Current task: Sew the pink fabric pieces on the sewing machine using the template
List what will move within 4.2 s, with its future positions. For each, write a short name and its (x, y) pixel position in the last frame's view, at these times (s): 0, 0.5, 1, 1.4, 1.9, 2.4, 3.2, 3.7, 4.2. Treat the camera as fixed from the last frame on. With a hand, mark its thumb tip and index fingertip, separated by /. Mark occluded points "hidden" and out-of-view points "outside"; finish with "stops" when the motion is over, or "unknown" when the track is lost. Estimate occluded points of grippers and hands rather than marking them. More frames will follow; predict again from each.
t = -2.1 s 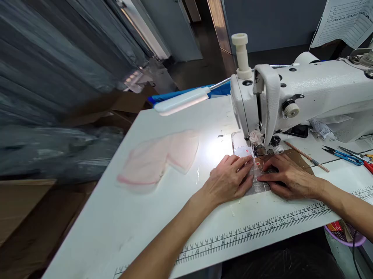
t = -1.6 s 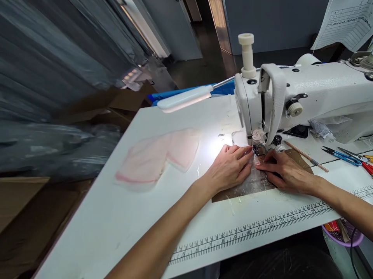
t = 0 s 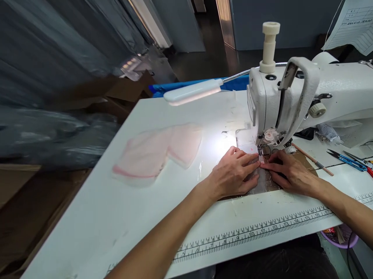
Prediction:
sheer pale pink fabric piece: (258, 167) (257, 164) (256, 162) (257, 161) (258, 165) (258, 159) (257, 162) (255, 162) (254, 156)
left hand: (258, 172)/(259, 167) (258, 165)/(258, 157) (259, 177)/(260, 175) (258, 178)/(257, 176) (256, 169)/(256, 173) (260, 173)/(261, 175) (261, 178)/(262, 180) (260, 184)/(261, 184) (257, 184)/(260, 178)
right hand: (270, 171)/(259, 167) (269, 170)/(258, 160) (281, 160)/(269, 157) (278, 163)/(269, 163) (269, 178)/(261, 166) (277, 158)/(268, 157) (272, 166)/(260, 163) (272, 170)/(259, 168) (270, 167)/(260, 161)

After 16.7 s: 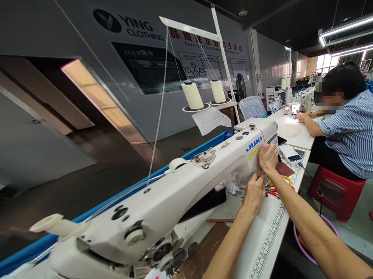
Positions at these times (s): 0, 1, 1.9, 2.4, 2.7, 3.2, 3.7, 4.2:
left hand: (260, 179)/(267, 173) (247, 265)/(249, 245) unknown
right hand: (265, 144)/(265, 146) (197, 259)/(181, 270) outside outside outside outside outside outside

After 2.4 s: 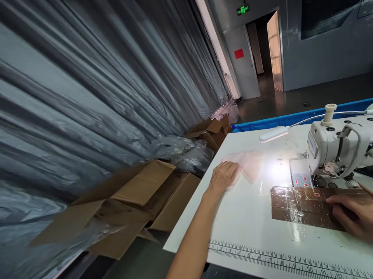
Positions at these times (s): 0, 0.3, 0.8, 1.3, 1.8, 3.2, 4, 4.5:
sheer pale pink fabric piece: (230, 175) (253, 200) (308, 215) (306, 205) (303, 203) (327, 231) (328, 205) (326, 203)
left hand: (236, 166)/(239, 169) (261, 188)/(267, 190) (288, 207)/(289, 204) (278, 151)/(278, 151) (281, 152)/(277, 145) (318, 239)/(324, 211) (318, 223)/(316, 203) (314, 213)/(316, 193)
right hand: (335, 202)/(326, 203) (335, 216)/(323, 211) (328, 224)/(318, 215) (323, 200)/(319, 200) (324, 198)/(320, 200) (358, 256)/(343, 241) (338, 197)/(343, 203) (333, 197)/(340, 204)

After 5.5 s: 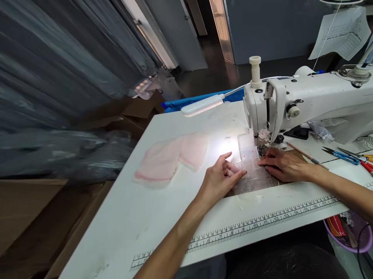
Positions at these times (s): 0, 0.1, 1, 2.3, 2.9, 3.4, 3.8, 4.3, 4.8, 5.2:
sheer pale pink fabric piece: (249, 170) (249, 168) (251, 169) (250, 173) (251, 173) (251, 173) (252, 174) (256, 169) stops
left hand: (245, 170)/(234, 153) (245, 170)/(235, 154) (246, 174)/(235, 153) (255, 192)/(259, 191) (255, 191)/(260, 189) (257, 190)/(261, 189) (258, 197)/(260, 181) (259, 165)/(258, 159) (255, 162)/(261, 153) (255, 163)/(260, 152)
right hand: (265, 168)/(256, 164) (267, 167)/(257, 162) (269, 170)/(258, 169) (269, 170)/(257, 168) (272, 170)/(259, 169) (273, 171)/(260, 169) (273, 177)/(259, 179) (271, 172)/(258, 172) (270, 170)/(259, 169) (270, 169)/(259, 169)

